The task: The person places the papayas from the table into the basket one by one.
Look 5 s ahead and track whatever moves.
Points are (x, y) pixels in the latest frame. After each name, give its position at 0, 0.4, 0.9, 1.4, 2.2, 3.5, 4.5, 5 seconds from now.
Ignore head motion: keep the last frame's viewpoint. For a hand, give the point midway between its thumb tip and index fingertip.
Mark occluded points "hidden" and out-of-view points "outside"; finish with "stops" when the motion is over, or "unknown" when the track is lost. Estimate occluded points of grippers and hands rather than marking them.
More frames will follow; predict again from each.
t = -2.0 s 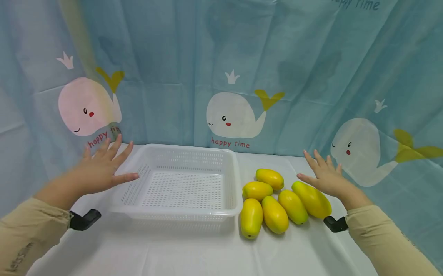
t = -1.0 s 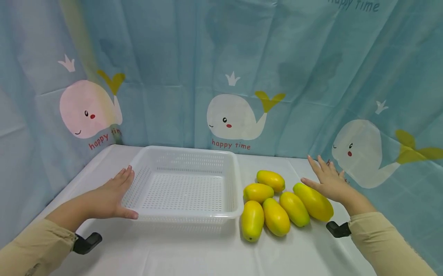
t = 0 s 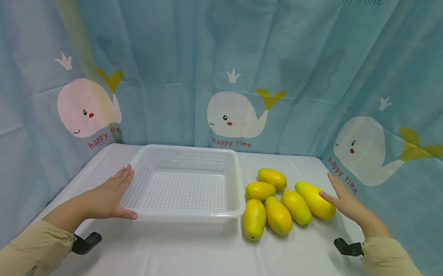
large yellow papaya: (316, 200) (316, 200) (316, 200) (315, 199) (316, 199) (310, 168) (248, 147) (218, 155)
right hand: (323, 184) (323, 194) (320, 199) (320, 201) (322, 199) (316, 169) (251, 147) (220, 153)

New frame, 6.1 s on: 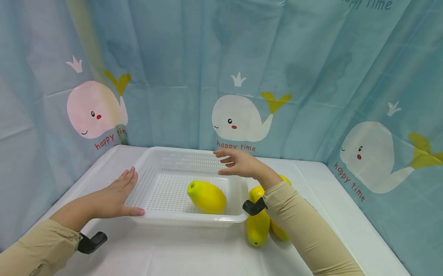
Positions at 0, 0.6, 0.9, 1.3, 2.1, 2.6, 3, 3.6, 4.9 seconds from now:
right hand: (210, 165) (213, 165) (220, 162) (233, 162) (275, 173) (298, 191) (301, 202) (298, 212) (307, 208)

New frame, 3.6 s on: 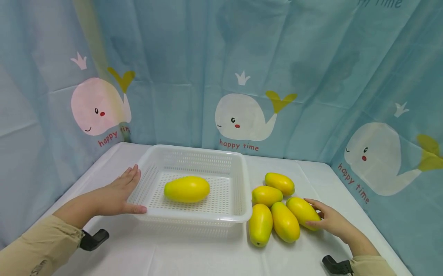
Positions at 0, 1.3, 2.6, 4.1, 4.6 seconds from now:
yellow papaya: (304, 213) (306, 209) (290, 170) (217, 159) (213, 163)
right hand: (301, 213) (310, 210) (296, 171) (220, 158) (217, 162)

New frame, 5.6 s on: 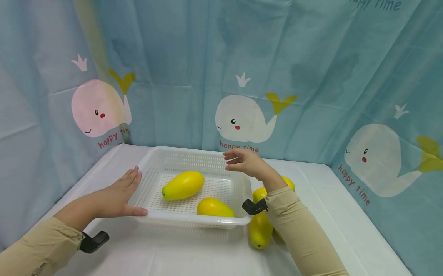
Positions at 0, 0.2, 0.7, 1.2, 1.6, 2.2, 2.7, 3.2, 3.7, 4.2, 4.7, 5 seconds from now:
yellow papaya: (278, 236) (278, 236) (278, 236) (278, 236) (278, 236) (288, 224) (288, 225) (288, 223) (288, 221) (291, 219) (294, 206) (292, 199)
right hand: (220, 163) (223, 161) (240, 161) (262, 172) (277, 187) (281, 214) (283, 217) (287, 222) (288, 221) (292, 219) (295, 207) (294, 200)

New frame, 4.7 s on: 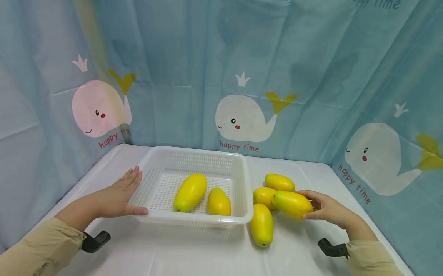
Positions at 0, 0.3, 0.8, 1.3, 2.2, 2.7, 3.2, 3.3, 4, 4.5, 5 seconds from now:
yellow papaya: (293, 205) (291, 198) (282, 182) (265, 172) (228, 160) (224, 162) (217, 182) stops
right hand: (295, 206) (294, 199) (285, 184) (267, 173) (229, 162) (223, 164) (225, 163) (225, 164) (224, 164) (232, 158) (254, 159)

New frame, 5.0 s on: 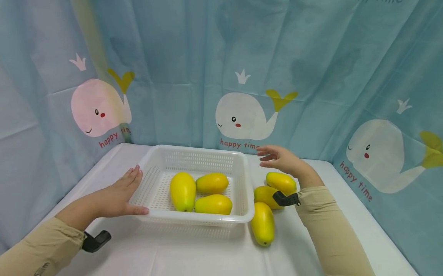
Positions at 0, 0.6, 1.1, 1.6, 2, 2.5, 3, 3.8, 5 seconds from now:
yellow papaya: (268, 197) (268, 197) (268, 197) (272, 200) (272, 200) (274, 200) (276, 198) (274, 174) (222, 153)
right hand: (254, 158) (270, 177) (273, 193) (271, 199) (270, 201) (275, 199) (279, 196) (277, 173) (225, 152)

